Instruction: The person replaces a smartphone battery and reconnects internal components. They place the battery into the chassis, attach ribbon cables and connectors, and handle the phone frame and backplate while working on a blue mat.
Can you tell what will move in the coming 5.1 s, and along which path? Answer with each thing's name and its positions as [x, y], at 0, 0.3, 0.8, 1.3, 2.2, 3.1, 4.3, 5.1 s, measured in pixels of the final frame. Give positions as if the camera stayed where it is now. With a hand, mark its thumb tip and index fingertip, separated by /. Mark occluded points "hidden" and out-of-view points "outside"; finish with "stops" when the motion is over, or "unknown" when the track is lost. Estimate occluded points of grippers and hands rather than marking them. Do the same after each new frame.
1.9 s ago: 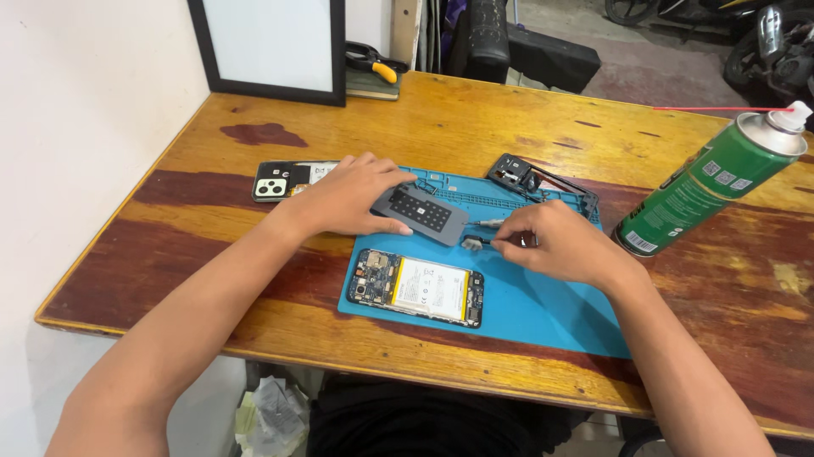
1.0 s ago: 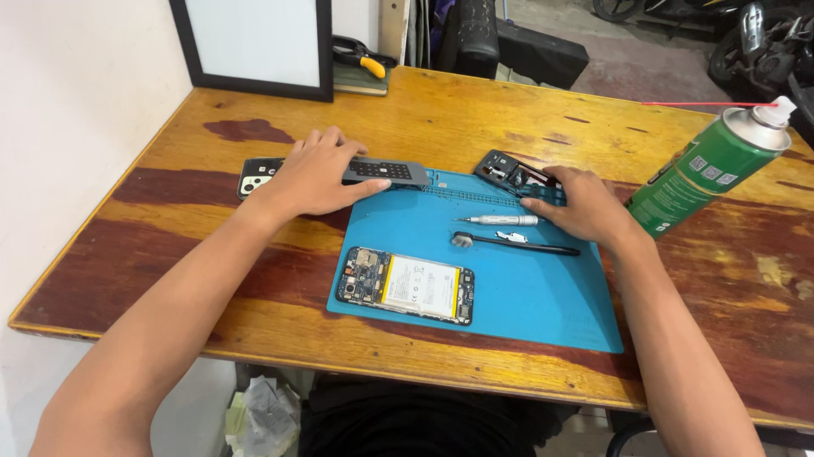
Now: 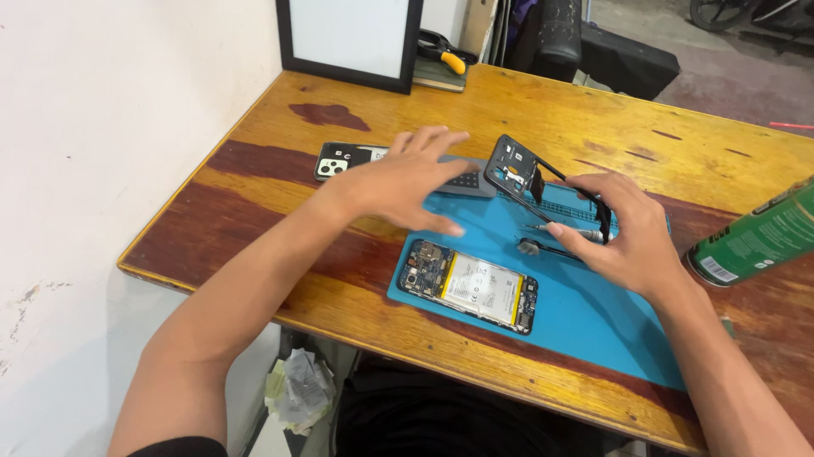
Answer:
black hollow phone frame: [547, 192] [546, 194] [489, 258] [490, 247] [500, 184] [456, 133] [486, 187] [490, 205]
tiny thin metal phone part: hidden hidden hidden hidden hidden hidden [573, 194] [476, 262]
left hand: [454, 243]/[471, 168] [426, 243]/[452, 160] [436, 220]/[457, 156] [459, 272]/[473, 212] [462, 215]/[477, 141] [442, 176]/[420, 126] [465, 218]/[469, 160] [464, 228]/[469, 205]
right hand: [555, 229]/[570, 182] [554, 231]/[570, 183] [510, 294]/[509, 241] [500, 291]/[509, 238] [583, 201]/[584, 174] [631, 184]/[626, 172] [593, 198]/[592, 195] [482, 258]/[474, 235]

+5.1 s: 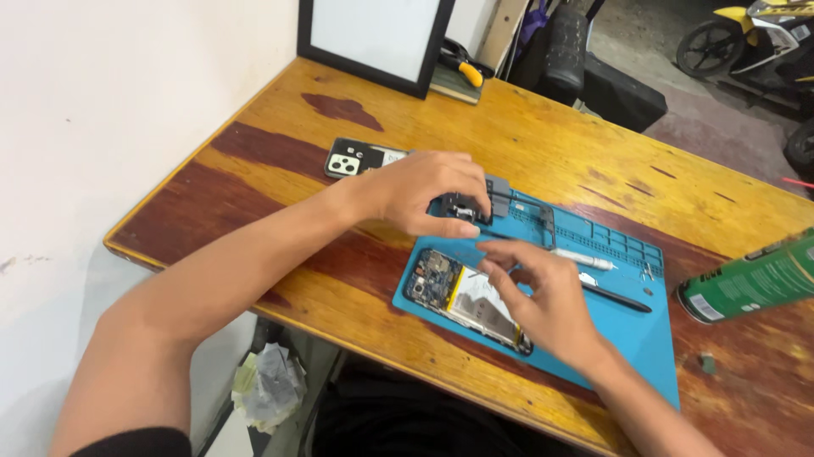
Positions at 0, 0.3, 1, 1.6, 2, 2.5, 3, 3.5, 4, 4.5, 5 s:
tiny thin metal phone part: [478, 273] [467, 270] [446, 301] hidden hidden hidden hidden hidden hidden hidden hidden
left hand: [475, 238]/[480, 216] [461, 249]/[466, 223] [448, 251]/[468, 229] [455, 239]/[466, 222] [457, 241]/[468, 224] [457, 241]/[464, 225] [458, 240]/[464, 223] [435, 273]/[439, 257] [433, 293]/[419, 241] [441, 248]/[424, 231] [436, 268]/[419, 235]
right hand: [485, 269]/[479, 247] [484, 279]/[471, 260] [473, 318]/[452, 300] [475, 304]/[453, 285] [481, 310]/[446, 286] [484, 308]/[448, 282] [484, 313]/[444, 283] [482, 299]/[461, 276] [473, 311]/[456, 286] [470, 318]/[451, 289] [463, 318]/[453, 291]

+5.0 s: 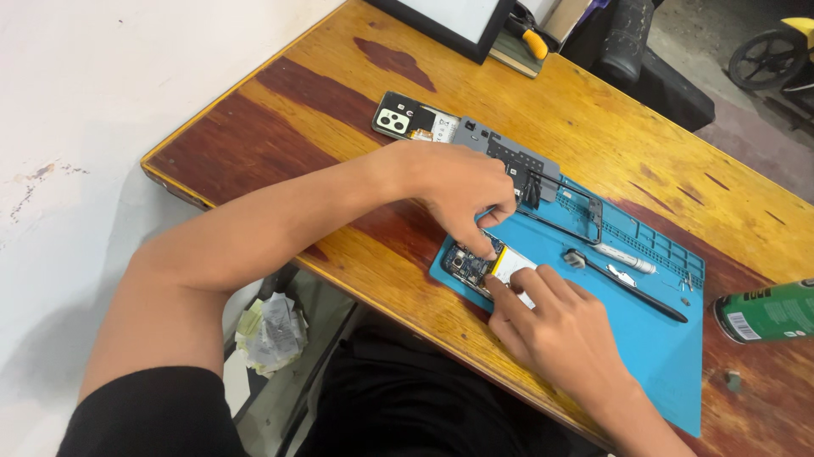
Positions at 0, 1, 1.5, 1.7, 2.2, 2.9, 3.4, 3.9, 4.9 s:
left hand: [477, 255]/[464, 219] [478, 249]/[465, 216] [469, 242]/[465, 216] [469, 241]/[464, 216] [470, 241]/[465, 216] [472, 236]/[466, 214] [469, 235]/[463, 215] stops

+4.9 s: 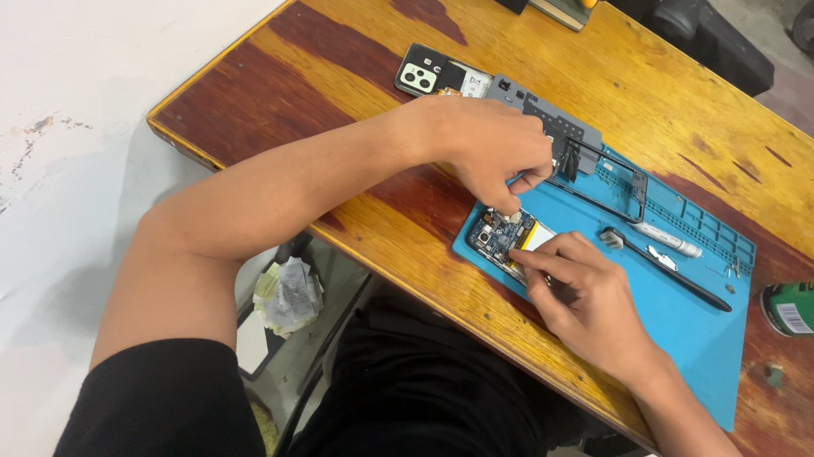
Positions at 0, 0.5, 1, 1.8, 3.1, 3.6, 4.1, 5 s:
tiny thin metal phone part: hidden hidden hidden [527, 243] [570, 219] [555, 230] [514, 257] [513, 259]
left hand: [499, 205]/[495, 185] [499, 208]/[496, 185] [499, 207]/[494, 185] [512, 217]/[505, 193] [560, 223]/[547, 223] [574, 176]/[543, 200] [569, 174]/[531, 198] [567, 177]/[526, 198]
right hand: [529, 276]/[512, 253] [530, 272]/[517, 250] [527, 275]/[520, 252] [539, 256]/[536, 241] [577, 232]/[583, 216] [570, 250]/[565, 231] [540, 274]/[520, 250] [531, 276]/[515, 250]

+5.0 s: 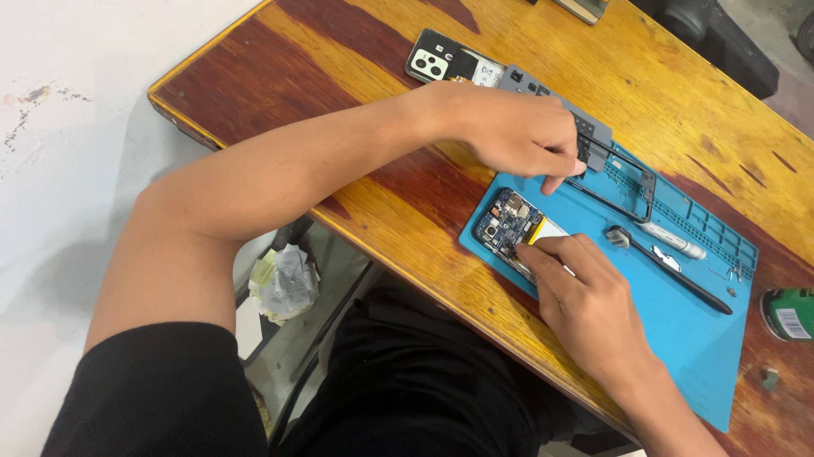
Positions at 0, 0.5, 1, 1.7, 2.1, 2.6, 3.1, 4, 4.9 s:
black hollow phone frame: [598, 170] [598, 170] [598, 170] [598, 170] [598, 170] [598, 170] [598, 170] [611, 186] [613, 217]
left hand: [580, 173]/[535, 193] [579, 171]/[534, 192] [578, 171]/[534, 190] [576, 173]/[536, 190] [575, 175]/[535, 190] [572, 177]/[539, 193] [564, 177]/[530, 189] [524, 192]/[571, 130] [536, 203]/[596, 150]
right hand: [535, 273]/[522, 245] [534, 265]/[525, 246] [535, 269]/[520, 247] [512, 286]/[516, 253] [508, 287]/[513, 253] [503, 290]/[511, 254] [502, 287]/[513, 253] [632, 228]/[649, 205] [608, 269]/[650, 196]

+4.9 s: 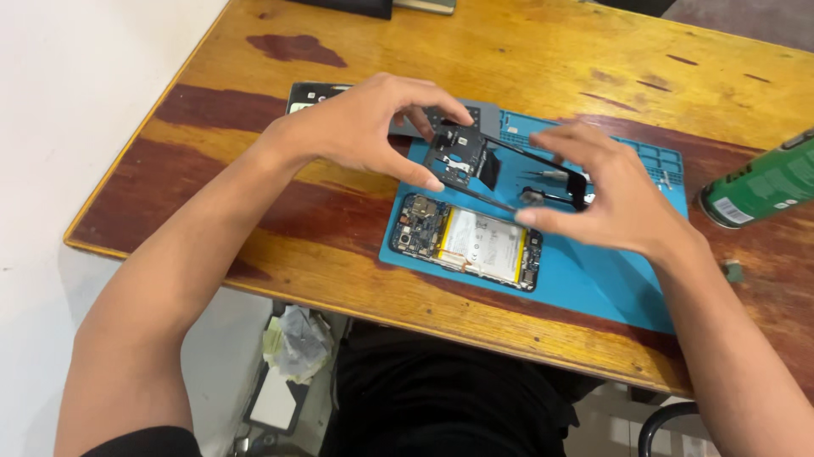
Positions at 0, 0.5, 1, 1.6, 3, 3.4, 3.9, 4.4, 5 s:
black hollow phone frame: [506, 175] [475, 242] [473, 249] [474, 247] stops
left hand: [430, 192]/[465, 122] [394, 284]/[461, 201] [410, 282]/[464, 210] [400, 282]/[447, 210] [406, 277]/[454, 205] stops
right hand: [523, 223]/[538, 140] [495, 290]/[498, 215] [494, 298]/[499, 218] [497, 295]/[495, 212] [476, 290]/[484, 270] [471, 274]/[480, 269] [473, 270]/[483, 266] [473, 270]/[482, 264] [487, 290]/[480, 203]

